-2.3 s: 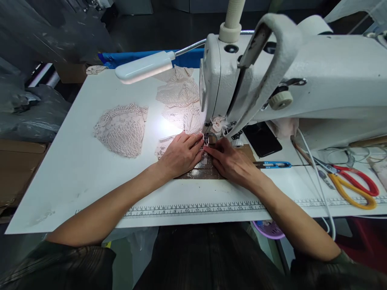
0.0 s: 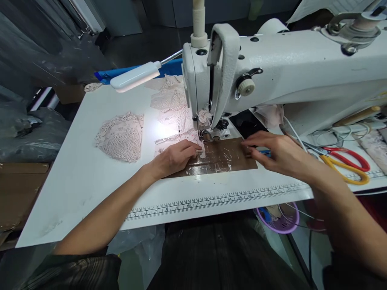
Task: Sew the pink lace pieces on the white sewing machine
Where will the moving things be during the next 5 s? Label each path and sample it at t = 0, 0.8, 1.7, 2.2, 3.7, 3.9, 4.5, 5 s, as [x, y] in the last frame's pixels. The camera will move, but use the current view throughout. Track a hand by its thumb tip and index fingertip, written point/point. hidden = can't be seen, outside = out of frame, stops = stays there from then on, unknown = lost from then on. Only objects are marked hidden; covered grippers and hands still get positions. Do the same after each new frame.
blue thread snips: [261, 152] [230, 155] [230, 168] [230, 176] stops
left hand: [191, 153]/[195, 160] [197, 148]/[192, 131] [195, 147]/[191, 130] [191, 143]/[191, 141] [196, 159]/[200, 158] [197, 160]/[201, 158] [197, 163]/[202, 157] [197, 159]/[201, 149]
right hand: [252, 150]/[240, 148] [222, 156]/[224, 155] [200, 139]/[206, 144] [213, 157]/[208, 154] [215, 154]/[200, 152] [214, 155]/[201, 152] [212, 155]/[202, 149] [212, 152]/[202, 144]

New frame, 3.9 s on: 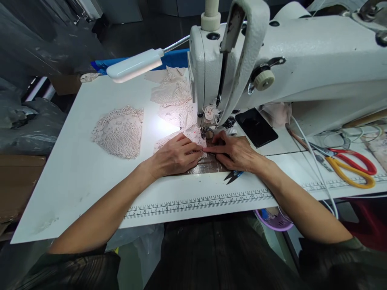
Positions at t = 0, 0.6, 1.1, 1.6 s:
pink lace piece: [183, 139] [181, 138] [181, 133] [179, 131]
left hand: [199, 159]/[203, 157] [198, 162]/[204, 156] [199, 158]/[202, 148] [198, 156]/[201, 144]
right hand: [216, 154]/[203, 151] [214, 154]/[204, 148] [214, 151]/[204, 142] [214, 151]/[204, 143]

